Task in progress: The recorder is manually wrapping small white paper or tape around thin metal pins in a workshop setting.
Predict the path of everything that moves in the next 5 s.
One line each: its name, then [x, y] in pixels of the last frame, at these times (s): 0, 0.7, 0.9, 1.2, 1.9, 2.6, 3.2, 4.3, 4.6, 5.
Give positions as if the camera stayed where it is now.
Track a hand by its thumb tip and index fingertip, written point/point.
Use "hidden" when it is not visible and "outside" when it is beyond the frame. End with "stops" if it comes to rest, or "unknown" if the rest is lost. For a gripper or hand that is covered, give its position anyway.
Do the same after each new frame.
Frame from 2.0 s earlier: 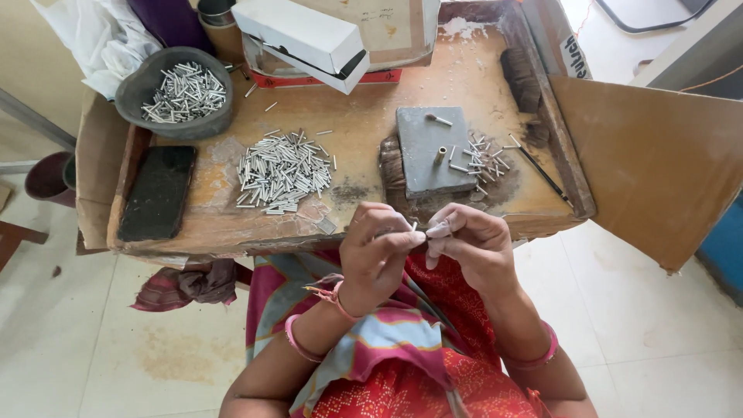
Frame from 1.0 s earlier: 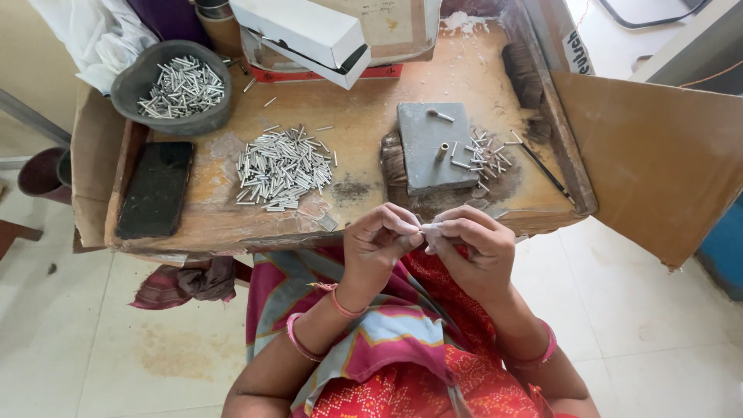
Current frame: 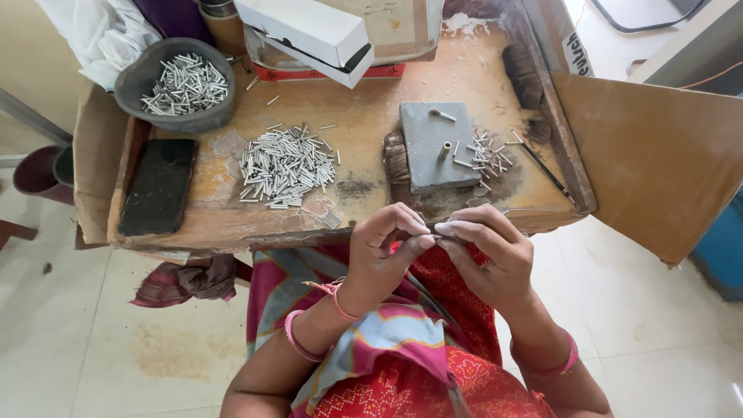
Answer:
small white pin: [435, 236] [438, 242] [438, 240] [431, 218] hidden hidden hidden hidden hidden hidden
left hand: [432, 241]/[422, 237] [435, 243]/[421, 244] [435, 241]/[422, 240] [427, 224]/[417, 225] [432, 195]/[396, 143] [379, 131]/[383, 129] [389, 169]/[389, 160] [409, 211]/[406, 212] [330, 157]/[336, 149] [355, 189]/[365, 176]
right hand: [444, 239]/[446, 226] [442, 244]/[449, 240] [445, 241]/[450, 236] [436, 226]/[437, 219] [454, 167]/[464, 156] [395, 167]/[393, 160] [399, 160]/[406, 153] [422, 222]/[423, 212] [421, 224]/[424, 215] [424, 221]/[429, 216]

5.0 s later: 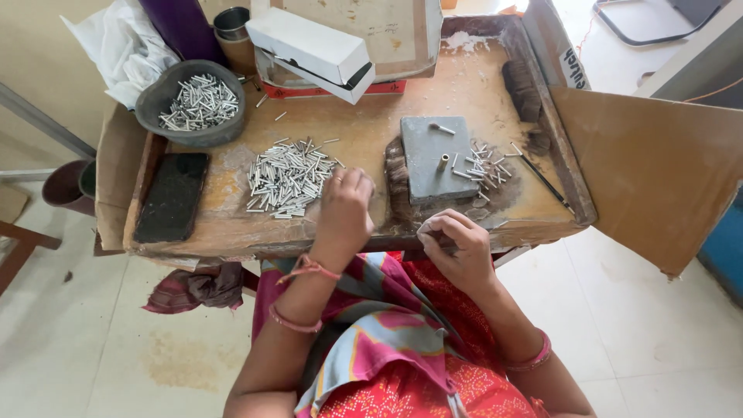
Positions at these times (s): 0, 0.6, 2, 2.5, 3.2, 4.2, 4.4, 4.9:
small white pin: hidden [433, 224] [437, 244] [434, 241] [442, 247] [452, 251] stops
left hand: [360, 204]/[369, 192] [424, 232]/[429, 222] [432, 250]/[420, 245] [428, 243]/[421, 241] [440, 249]/[432, 248] [447, 254]/[436, 253] stops
right hand: [424, 235]/[429, 230] [445, 226]/[439, 229] [447, 249]/[447, 244] [446, 251]/[449, 222] [454, 250]/[453, 242] [460, 254]/[466, 249] [460, 257]/[466, 250] [458, 259]/[460, 254]

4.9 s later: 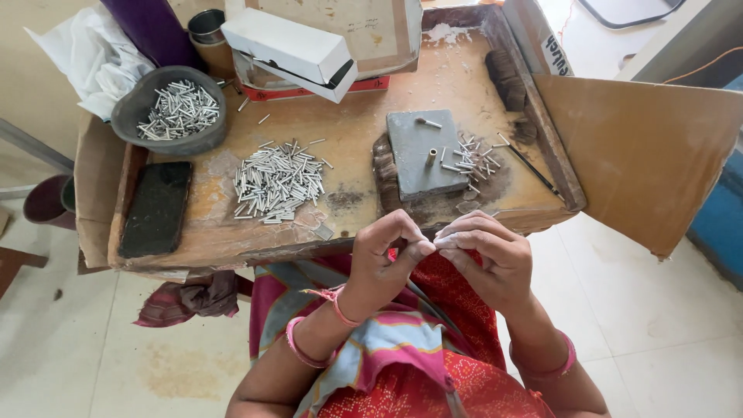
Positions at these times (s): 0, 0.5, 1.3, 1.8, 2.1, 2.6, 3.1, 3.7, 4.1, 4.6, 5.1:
small white pin: [434, 244] [425, 232] hidden hidden hidden hidden hidden hidden hidden hidden hidden
left hand: [431, 244]/[418, 247] [418, 222]/[415, 232] [410, 163]/[377, 128] [342, 138]/[366, 125] [371, 174]/[370, 169] [381, 187]/[380, 178] [396, 218]/[400, 209] [400, 222]/[398, 226] [318, 169]/[324, 155] [381, 197]/[382, 189] [411, 227]/[415, 216]
right hand: [443, 248]/[445, 243] [432, 232]/[434, 223] [458, 167]/[466, 156] [389, 193]/[385, 183] [387, 184]/[389, 179] [392, 175]/[394, 167] [414, 215]/[408, 214] [411, 227]/[412, 219] [413, 229]/[416, 223] [415, 230]/[418, 223] [436, 219]/[430, 221]

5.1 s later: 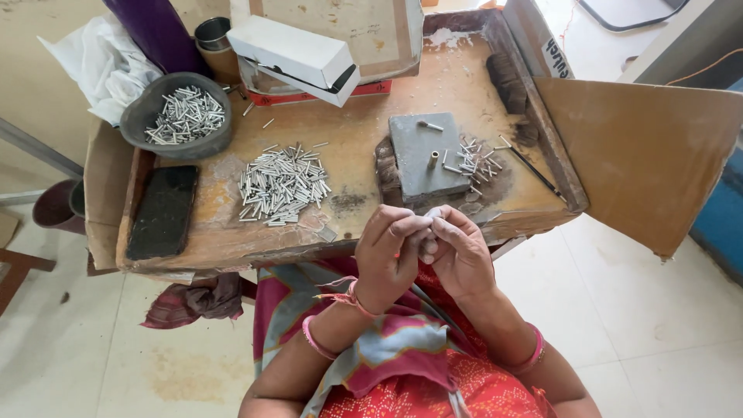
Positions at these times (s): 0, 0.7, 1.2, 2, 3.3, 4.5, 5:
small white pin: [425, 219] [426, 229] [439, 237] [436, 238] [373, 213] [413, 237] [417, 246]
left hand: [416, 228]/[420, 216] [423, 242]/[430, 236] [437, 243]/[427, 238] [432, 244]/[424, 240] [373, 219]/[364, 216] [408, 237]/[401, 237] [412, 242]/[406, 248]
right hand: [441, 220]/[435, 222] [447, 243]/[446, 237] [459, 241]/[455, 235] [445, 244]/[449, 211] [408, 217]/[405, 210] [421, 239]/[426, 234] [422, 249]/[428, 246]

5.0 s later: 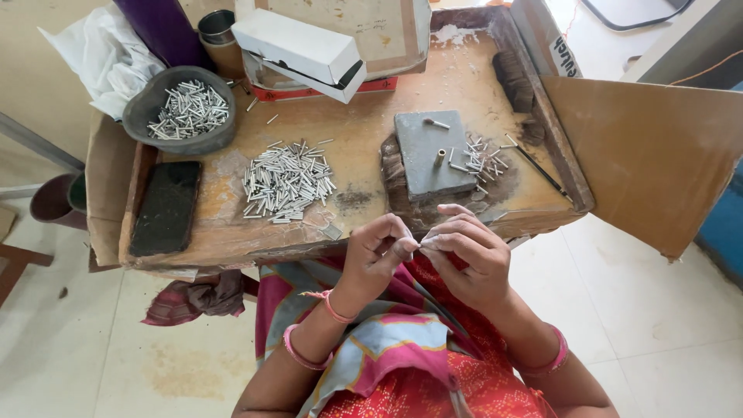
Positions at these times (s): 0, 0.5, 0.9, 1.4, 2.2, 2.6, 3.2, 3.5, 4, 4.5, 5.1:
small white pin: [419, 244] [419, 244] [422, 247] [420, 245] [439, 167] [448, 132] stops
left hand: [414, 241]/[408, 246] [417, 246]/[405, 245] [420, 247]/[405, 253] [421, 251]/[410, 252] [419, 235]/[393, 182] [382, 215]/[376, 175] [375, 197]/[376, 181] [384, 197]/[382, 189] [407, 223]/[410, 218] [409, 230]/[406, 227] [323, 183]/[329, 175]
right hand: [425, 247]/[431, 245] [424, 249]/[431, 247] [428, 252]/[433, 248] [430, 250]/[433, 249] [467, 166]/[472, 157] [402, 196]/[398, 189] [391, 196]/[392, 186] [395, 189]/[394, 179] [423, 221]/[421, 223] [411, 236]/[415, 223] [418, 235]/[418, 228]

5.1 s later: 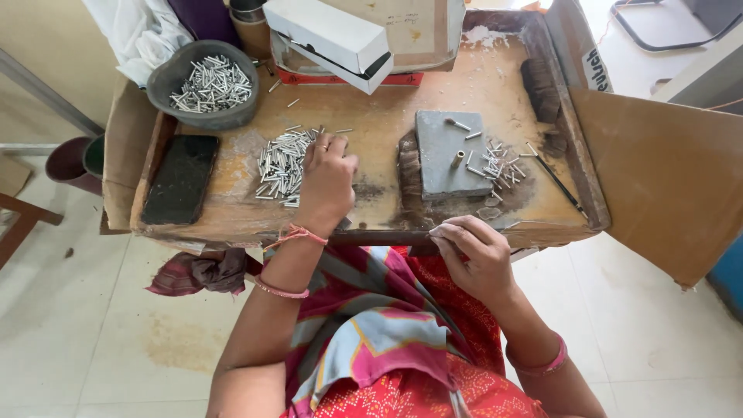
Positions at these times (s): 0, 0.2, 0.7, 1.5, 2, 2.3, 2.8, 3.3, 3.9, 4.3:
small white pin: hidden hidden [445, 223] [448, 234] [452, 239] [450, 238] [447, 232] [447, 236] [442, 238] [440, 230]
left hand: [344, 174]/[351, 167] [361, 180]/[373, 168] [440, 227]/[447, 215] [438, 238]/[443, 234] [447, 244]/[438, 238] [445, 243]/[436, 237] [440, 236]/[434, 231] [440, 237]/[434, 235] [439, 240]/[431, 238] [435, 230]/[427, 235]
right hand: [437, 236]/[439, 229] [440, 235]/[441, 228] [465, 223]/[459, 221] [466, 247]/[468, 241] [472, 244]/[468, 238] [467, 244]/[465, 237] [458, 241]/[457, 232] [462, 239]/[460, 229] [454, 243]/[454, 230] [452, 241]/[457, 234]

